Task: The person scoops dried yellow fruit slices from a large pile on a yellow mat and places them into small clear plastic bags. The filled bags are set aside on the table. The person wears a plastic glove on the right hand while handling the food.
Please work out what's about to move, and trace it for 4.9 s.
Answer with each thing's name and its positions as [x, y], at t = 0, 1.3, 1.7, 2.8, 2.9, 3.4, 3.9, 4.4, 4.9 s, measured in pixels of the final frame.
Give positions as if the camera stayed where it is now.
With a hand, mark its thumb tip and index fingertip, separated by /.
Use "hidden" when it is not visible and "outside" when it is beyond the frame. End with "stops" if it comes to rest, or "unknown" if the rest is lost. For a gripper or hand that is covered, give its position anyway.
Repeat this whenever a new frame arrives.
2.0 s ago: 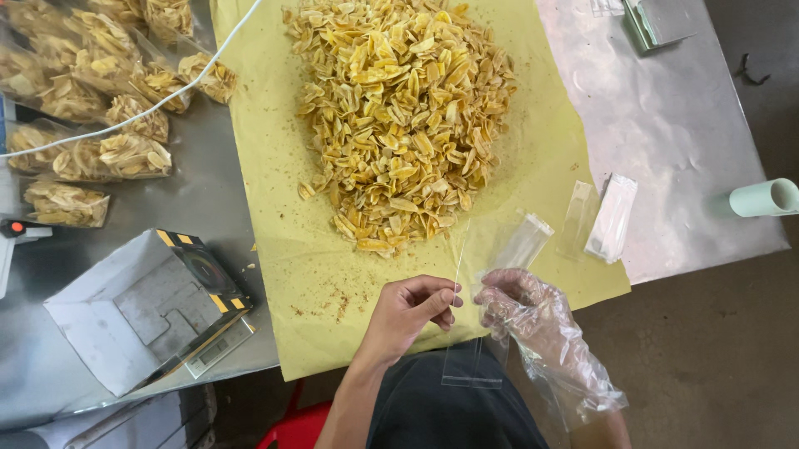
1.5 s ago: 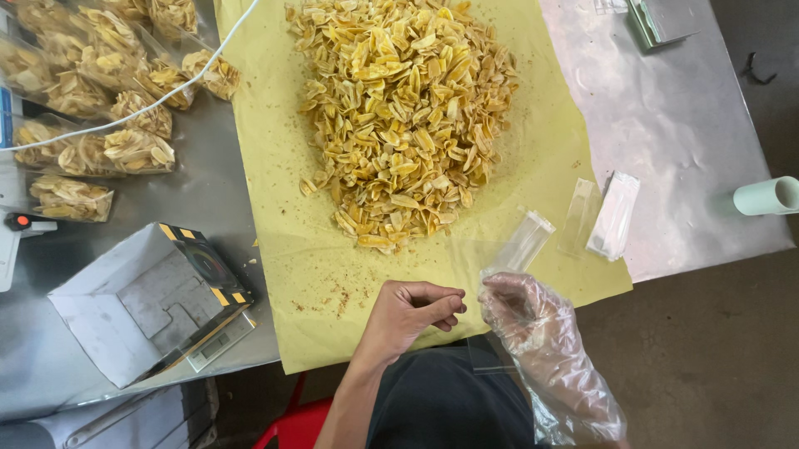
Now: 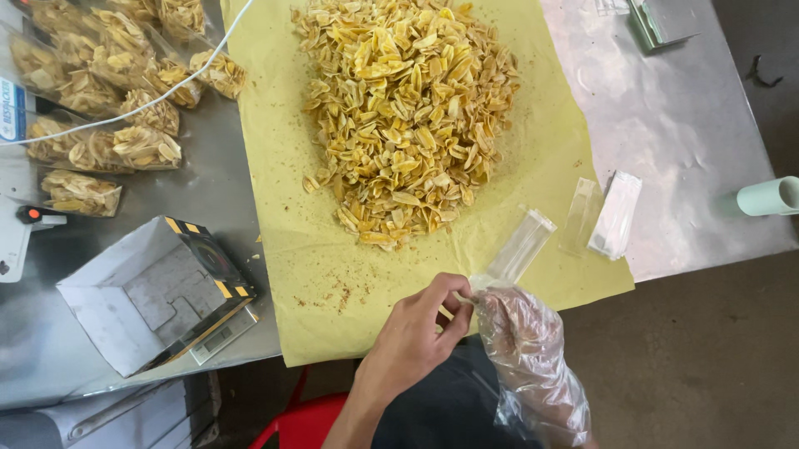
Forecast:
small clear plastic bag: [479, 306] [446, 265] [429, 269] [493, 272] [496, 283] [456, 309] [404, 305] [387, 370] [403, 350]
left hand: [469, 313]/[463, 291] [417, 286]/[426, 249] [451, 304]/[468, 276] [490, 345]/[484, 344] [491, 345]/[484, 355] [425, 299]/[424, 297] [375, 316]/[393, 287] [358, 368]/[370, 341] [372, 344]/[379, 325]
right hand: [486, 301]/[485, 294] [475, 292]/[487, 264] [457, 305]/[449, 289] [510, 272]/[486, 249] [468, 268]/[479, 234] [436, 339]/[437, 318] [465, 253]/[461, 254] [392, 196]/[395, 161] [450, 226]/[447, 232]

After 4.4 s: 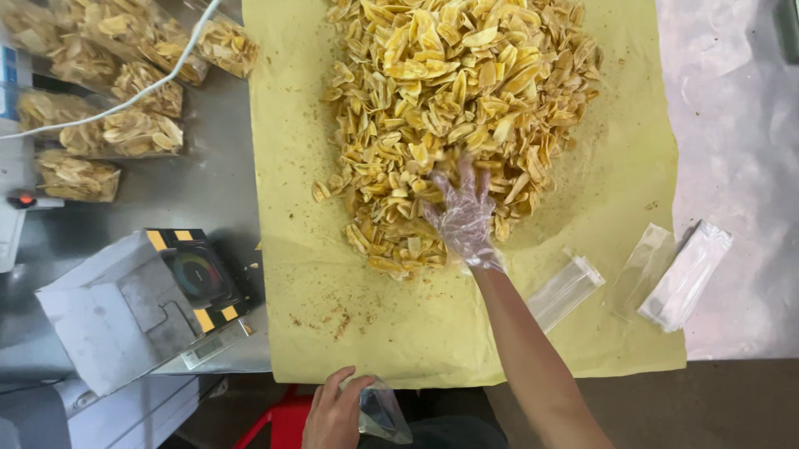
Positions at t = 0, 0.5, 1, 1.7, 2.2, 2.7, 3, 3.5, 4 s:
small clear plastic bag: [382, 412] [401, 399] [405, 408] [383, 335] [406, 292] [435, 277] [431, 279] [425, 270] [442, 275]
handful of dried yellow fruit slices: hidden hidden [440, 203] [446, 223] [501, 250] [458, 267] [431, 266] hidden hidden
left hand: [354, 401]/[371, 375] [370, 385]/[381, 364] [372, 390]/[382, 375] [361, 331]/[377, 323] [393, 318]/[388, 261] [418, 298]/[417, 245] [416, 288]/[415, 246] [412, 294]/[396, 245] [418, 302]/[416, 252]
right hand: [423, 206]/[433, 170] [487, 255]/[484, 248] [419, 205]/[448, 204] [449, 214]/[462, 203] [512, 255]/[562, 242] [443, 281]/[477, 269] [420, 288]/[426, 256] [456, 267]/[459, 250] [487, 279]/[499, 259]

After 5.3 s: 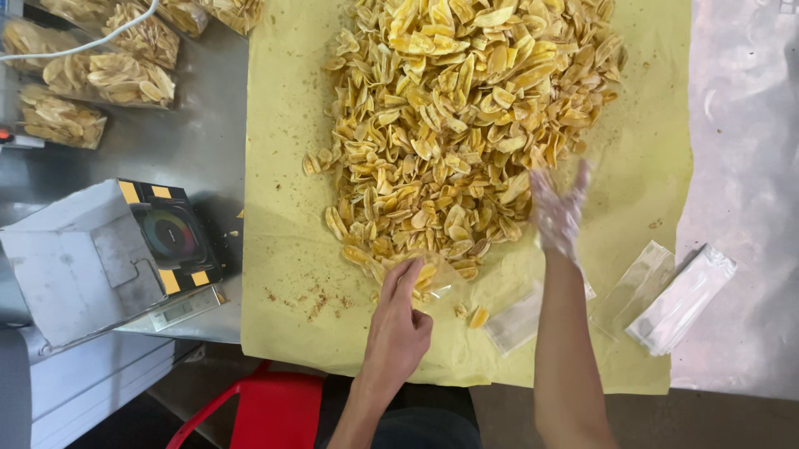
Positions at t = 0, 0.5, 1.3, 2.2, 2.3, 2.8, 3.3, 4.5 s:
small clear plastic bag: [432, 276] [436, 269] [457, 250] [433, 256] [428, 257] [431, 263] [469, 248] [419, 264]
handful of dried yellow fruit slices: [534, 175] [520, 186] [459, 220] hidden hidden hidden hidden hidden
handful of dried yellow fruit slices: hidden hidden hidden hidden hidden [471, 219] [538, 244] hidden
left hand: [418, 311]/[416, 253] [424, 298]/[418, 242] [449, 259]/[434, 204] [421, 291]/[410, 235] [418, 295]/[405, 238] [424, 298]/[414, 241] [458, 278]/[450, 219] [407, 298]/[397, 242]
right hand: [521, 189]/[570, 147] [510, 194]/[520, 190] [454, 248]/[466, 218] [471, 267]/[505, 226] [453, 273]/[491, 218] [460, 214]/[481, 203] [522, 225]/[541, 223] [451, 224]/[479, 193]

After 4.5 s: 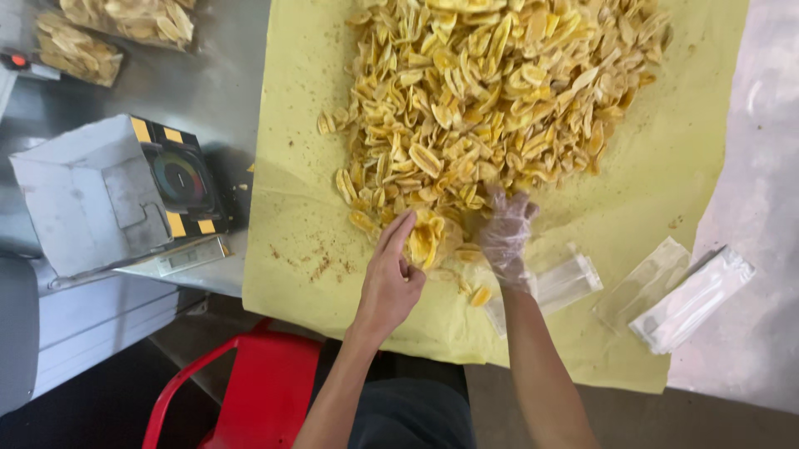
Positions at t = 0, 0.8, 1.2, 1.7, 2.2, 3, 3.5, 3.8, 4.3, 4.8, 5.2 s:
small clear plastic bag: [431, 239] [459, 235] [446, 230] [428, 247] [435, 238] [443, 246] [425, 278] [402, 279] [310, 275] [307, 260] [292, 214]
handful of dried yellow fruit slices: [499, 197] [503, 223] hidden hidden hidden hidden hidden hidden hidden hidden hidden
left hand: [415, 273]/[411, 214] [447, 272]/[443, 211] [432, 264]/[424, 205] [422, 298]/[434, 229] [426, 278]/[419, 221] [440, 275]/[425, 218] [408, 321]/[421, 264] [393, 315]/[404, 272] [306, 292]/[307, 256] [292, 282]/[312, 243] [285, 227]/[288, 190]
right hand: [462, 206]/[495, 177] [477, 233]/[489, 227] [485, 249]/[477, 229] [460, 255]/[474, 206] [498, 241]/[495, 233] [473, 255]/[473, 247] [476, 305]/[485, 311] [464, 315]/[458, 301] [347, 284]/[359, 293] [347, 269]/[361, 278] [417, 335]/[419, 319]

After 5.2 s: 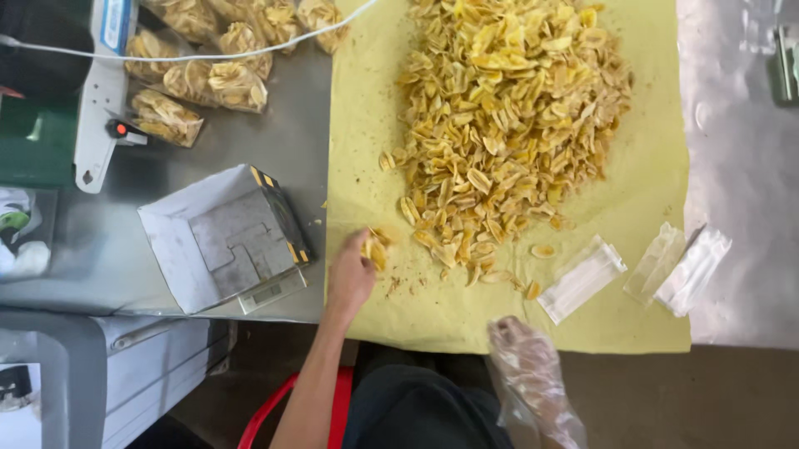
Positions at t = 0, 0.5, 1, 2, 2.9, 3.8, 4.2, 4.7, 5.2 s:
small clear plastic bag: [373, 251] [375, 231] [351, 229] stops
small clear plastic bag: hidden hidden [568, 282] [605, 374] [616, 392] [621, 376] [609, 385] [601, 368] [591, 351]
left hand: [365, 264]/[363, 234] [389, 244]/[378, 224] [547, 305]/[535, 269] [701, 359]/[685, 342] [705, 404]/[696, 395] [698, 412]/[688, 400] [718, 422]/[705, 406] [763, 435]/[732, 417] [723, 446]/outside
right hand: [497, 336]/[495, 322] [581, 369]/[580, 363] [665, 430]/[661, 426] [707, 375]/[691, 376] [729, 410]/[716, 412] [726, 432]/[723, 420] [700, 421]/[697, 423] outside/[732, 415] [710, 426]/[716, 422]

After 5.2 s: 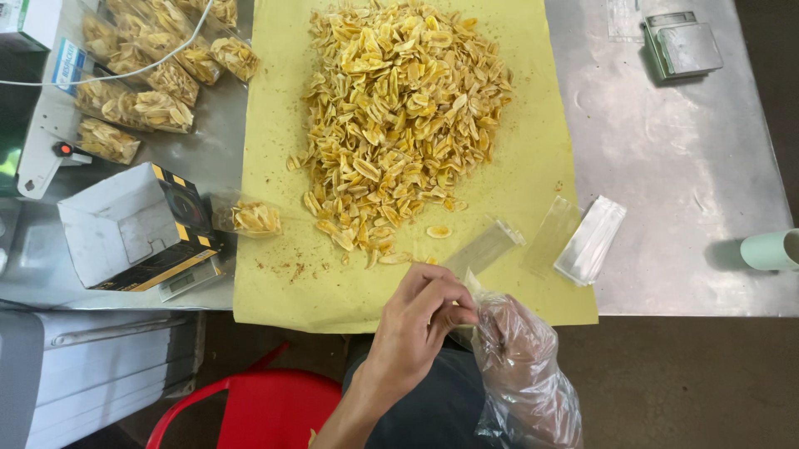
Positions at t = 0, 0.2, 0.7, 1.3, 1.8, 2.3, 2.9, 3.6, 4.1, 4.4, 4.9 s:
small clear plastic bag: [474, 312] [477, 313] [459, 307] [476, 263] [479, 243] [514, 272] [359, 257] [351, 236] [346, 222] [343, 214] [375, 211]
handful of dried yellow fruit slices: hidden hidden hidden hidden hidden hidden hidden hidden hidden [401, 210] [416, 180]
left hand: [464, 307]/[467, 301] [469, 312]/[463, 299] [445, 284]/[464, 291] [459, 294]/[465, 251] [487, 320]/[484, 309] [500, 349]/[500, 346] [369, 281]/[368, 284] unknown
right hand: [482, 308]/[478, 299] [481, 306]/[476, 295] [480, 312]/[470, 307] [469, 302]/[464, 279] [514, 283]/[515, 260] [500, 269]/[514, 227] [320, 278]/[323, 240] unknown

